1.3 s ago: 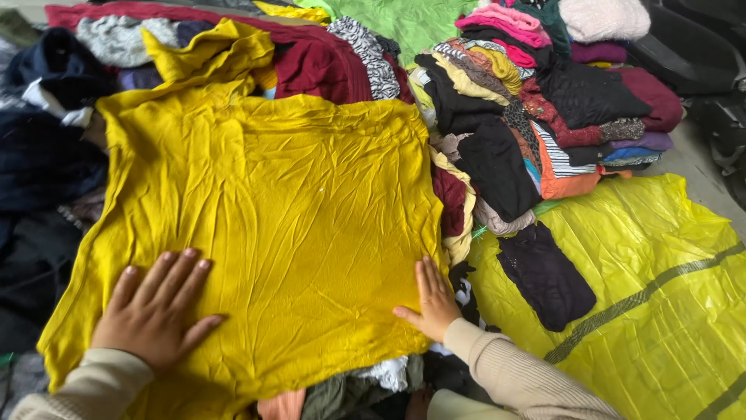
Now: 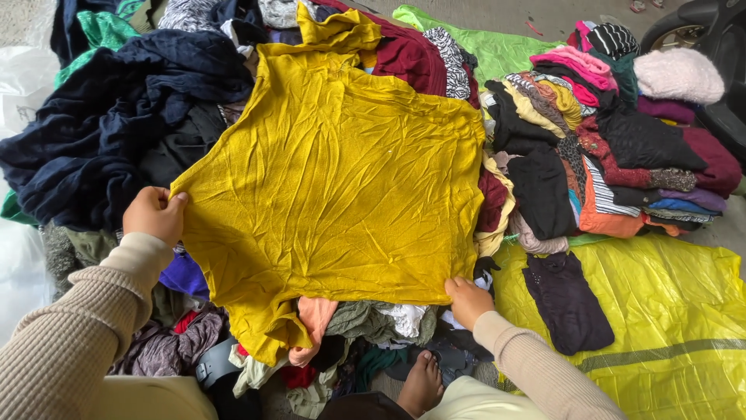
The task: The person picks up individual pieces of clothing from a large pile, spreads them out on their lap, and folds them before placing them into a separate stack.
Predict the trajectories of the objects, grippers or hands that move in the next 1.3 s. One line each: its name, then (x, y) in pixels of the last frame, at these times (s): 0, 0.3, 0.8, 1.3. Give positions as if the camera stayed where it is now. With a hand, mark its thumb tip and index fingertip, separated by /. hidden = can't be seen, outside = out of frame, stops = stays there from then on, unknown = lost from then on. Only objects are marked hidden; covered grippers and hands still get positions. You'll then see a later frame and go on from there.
mustard yellow T-shirt: (336, 187) (339, 185) (344, 191) (362, 198)
left hand: (182, 194)/(176, 204) (183, 204)/(173, 210) (195, 205)/(196, 183) (318, 169)/(298, 123)
right hand: (459, 302)/(450, 291) (475, 296)/(464, 295) (431, 284)/(433, 272) (396, 321)/(393, 275)

